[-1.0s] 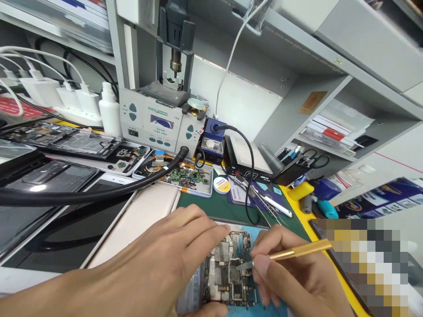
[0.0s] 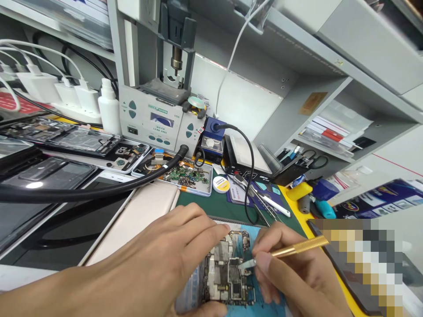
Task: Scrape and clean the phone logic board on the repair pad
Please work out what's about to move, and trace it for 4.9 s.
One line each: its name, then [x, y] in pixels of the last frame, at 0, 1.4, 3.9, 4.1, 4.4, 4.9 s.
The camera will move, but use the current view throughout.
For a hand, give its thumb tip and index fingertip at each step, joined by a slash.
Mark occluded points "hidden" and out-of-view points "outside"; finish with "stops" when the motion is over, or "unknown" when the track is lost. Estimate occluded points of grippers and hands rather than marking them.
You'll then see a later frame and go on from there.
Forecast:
gold-handled scalpel: [284, 252] [288, 246] hidden hidden hidden [293, 255]
left hand: [200, 294]/[226, 233] [229, 316]/[219, 256] [214, 299]/[217, 256] [215, 301]/[217, 258] [226, 301]/[220, 254] [209, 286]/[228, 233]
right hand: [254, 244]/[256, 265] [244, 242]/[252, 260] unknown

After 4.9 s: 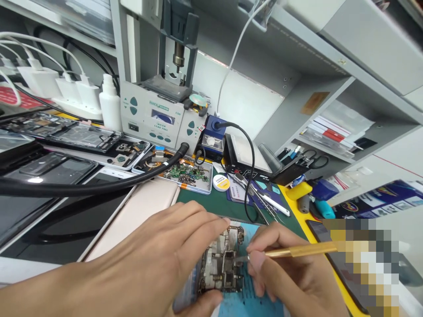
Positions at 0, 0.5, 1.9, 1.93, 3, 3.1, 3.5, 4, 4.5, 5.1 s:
gold-handled scalpel: [292, 252] [289, 252] [285, 250] [285, 250] [286, 254] [289, 256] [287, 263] [289, 262] [285, 259] [288, 255]
left hand: [208, 282]/[228, 230] [201, 277]/[227, 235] [193, 271]/[225, 232] [192, 271]/[224, 232] [193, 272]/[225, 232] [192, 276]/[224, 233] [192, 272]/[221, 228] [194, 276]/[220, 226] [191, 278]/[226, 236] [192, 266]/[222, 230]
right hand: [241, 243]/[251, 265] [245, 246]/[251, 264] [238, 253]/[248, 264] [238, 253]/[248, 264] [240, 255]/[249, 267] [240, 262]/[249, 272] [237, 270]/[243, 280] [238, 270]/[243, 283] [238, 266]/[243, 279] [243, 265]/[251, 264]

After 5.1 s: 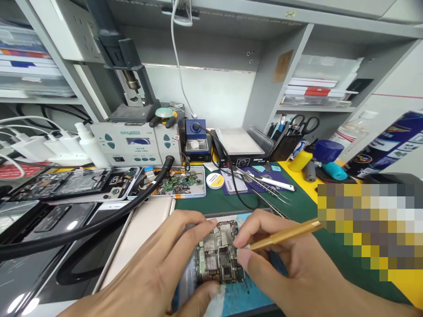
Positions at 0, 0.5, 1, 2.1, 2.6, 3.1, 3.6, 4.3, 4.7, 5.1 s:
left hand: [197, 269]/[212, 229] [192, 272]/[212, 232] [192, 268]/[213, 231] [197, 270]/[216, 227] [198, 270]/[218, 227] [199, 273]/[216, 231] [200, 275]/[215, 229] [203, 276]/[217, 229] stops
right hand: [236, 258]/[242, 255] [241, 255]/[247, 258] [245, 268]/[258, 270] [239, 256]/[254, 258] [232, 252]/[247, 252] [239, 245]/[248, 253] [236, 249]/[244, 257] stops

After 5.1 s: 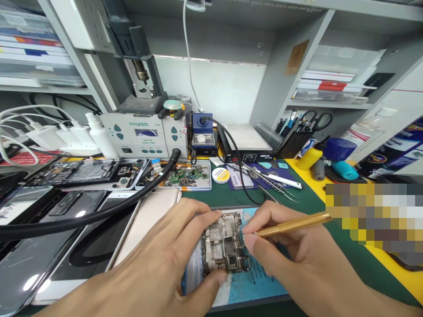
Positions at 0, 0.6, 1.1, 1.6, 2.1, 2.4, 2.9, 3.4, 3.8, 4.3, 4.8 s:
gold-handled scalpel: [286, 227] [286, 228] [285, 229] [287, 228] [288, 229] [287, 227] [288, 226] [290, 225] [287, 228] [289, 226] [303, 200]
left hand: [210, 265]/[222, 220] [209, 266]/[223, 220] [209, 264]/[225, 219] [209, 263]/[223, 218] [209, 267]/[225, 221] [208, 266]/[227, 221] [210, 263]/[226, 218] [209, 266]/[224, 220] [210, 265]/[227, 220] [208, 264]/[223, 212] [208, 265]/[220, 212]
right hand: [241, 239]/[251, 247] [239, 240]/[250, 245] [237, 242]/[250, 247] [238, 240]/[250, 246] [242, 239]/[254, 248] [240, 237]/[253, 248] [241, 238]/[255, 251] [241, 233]/[255, 244] [243, 235]/[251, 246] [241, 234]/[252, 246] [257, 193]/[258, 203]

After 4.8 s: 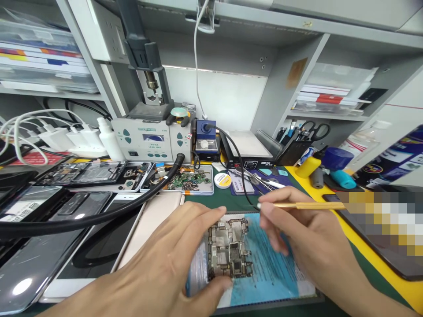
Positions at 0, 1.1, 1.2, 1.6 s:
gold-handled scalpel: [301, 206] [304, 223] [303, 222] [310, 241]
phone logic board: [229, 249] [241, 251] [241, 251] [234, 240]
left hand: [210, 268]/[224, 216] [205, 273]/[219, 212] [205, 273]/[219, 212] [209, 261]/[213, 203]
right hand: [259, 199]/[259, 208] [249, 211]/[244, 211] [249, 212]/[245, 213] [254, 259]/[242, 191]

